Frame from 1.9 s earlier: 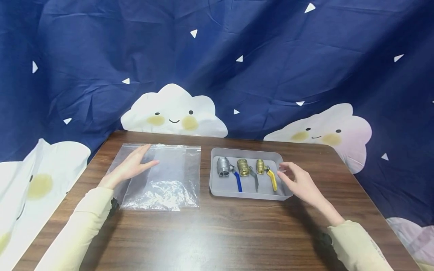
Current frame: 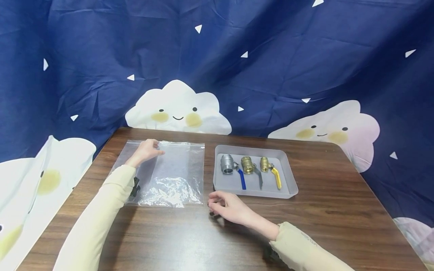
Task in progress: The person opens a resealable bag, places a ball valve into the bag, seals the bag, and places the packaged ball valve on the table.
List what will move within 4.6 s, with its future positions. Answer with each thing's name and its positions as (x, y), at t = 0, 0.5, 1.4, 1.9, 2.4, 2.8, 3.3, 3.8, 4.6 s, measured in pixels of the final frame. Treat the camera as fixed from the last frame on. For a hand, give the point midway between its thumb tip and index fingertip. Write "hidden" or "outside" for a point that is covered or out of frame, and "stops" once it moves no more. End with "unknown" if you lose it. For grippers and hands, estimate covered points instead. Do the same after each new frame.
clear resealable plastic bag: (180, 173) (180, 173) (175, 179) (177, 182) (177, 184) (176, 186) (177, 183) (185, 181) (203, 187)
left hand: (166, 147) (166, 153) (165, 158) (170, 153) (172, 151) (170, 149) (167, 144) (169, 140) (180, 146)
right hand: (215, 200) (208, 198) (200, 204) (202, 208) (201, 211) (203, 212) (206, 215) (216, 216) (238, 221)

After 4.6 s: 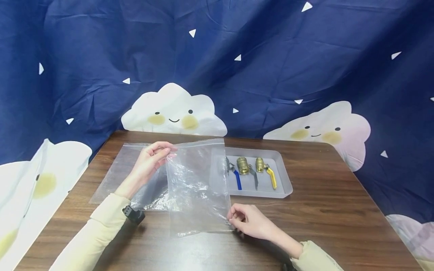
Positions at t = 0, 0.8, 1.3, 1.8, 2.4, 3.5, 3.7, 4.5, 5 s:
clear resealable plastic bag: (199, 188) (208, 205) (211, 215) (213, 213) (212, 217) (211, 219) (212, 220) (215, 223) (214, 224)
left hand: (176, 147) (190, 159) (194, 166) (195, 167) (199, 166) (212, 171) (213, 172) (214, 173) (215, 175)
right hand: (234, 221) (242, 214) (246, 183) (248, 169) (244, 173) (241, 173) (241, 173) (230, 177) (230, 178)

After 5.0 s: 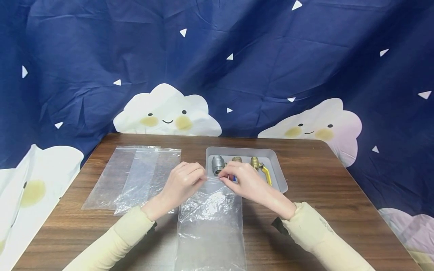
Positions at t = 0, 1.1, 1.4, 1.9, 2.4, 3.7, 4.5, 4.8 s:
left hand: (209, 176) (217, 175) (218, 176) (218, 173) (220, 177) stops

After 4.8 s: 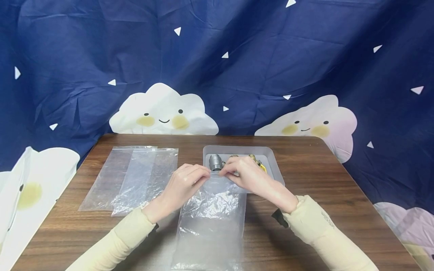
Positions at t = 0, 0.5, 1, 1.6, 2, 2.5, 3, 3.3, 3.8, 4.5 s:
clear resealable plastic bag: (212, 222) (213, 223) (214, 219) (212, 218) (214, 212) (211, 215) (213, 215) stops
left hand: (215, 177) (215, 179) (213, 176) (209, 174) (208, 174) (206, 173) (207, 176) (206, 180) (211, 173) (208, 175)
right hand: (227, 175) (230, 177) (231, 176) (233, 177) (234, 171) (232, 174) (234, 172) (235, 171) (233, 173) (233, 175)

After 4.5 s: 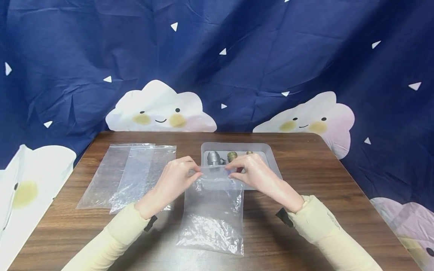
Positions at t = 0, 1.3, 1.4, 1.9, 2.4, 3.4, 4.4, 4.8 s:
left hand: (206, 173) (208, 175) (209, 175) (211, 180) (213, 182) (215, 185) stops
right hand: (232, 172) (236, 172) (236, 172) (235, 175) (250, 158) (263, 158) stops

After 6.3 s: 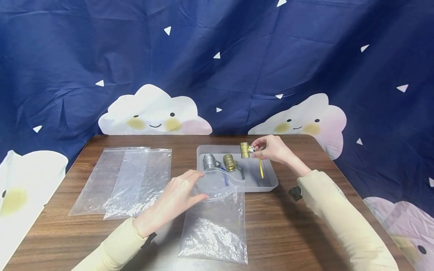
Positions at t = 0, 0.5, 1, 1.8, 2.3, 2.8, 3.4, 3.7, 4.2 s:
brass ball valve with yellow handle: (250, 151) (241, 145) (225, 147) (214, 165) (212, 175) (211, 184) (213, 193) (212, 197) (213, 202)
right hand: (257, 152) (250, 147) (235, 149) (225, 165) (224, 172) (225, 177) (219, 187) (217, 188) (218, 192)

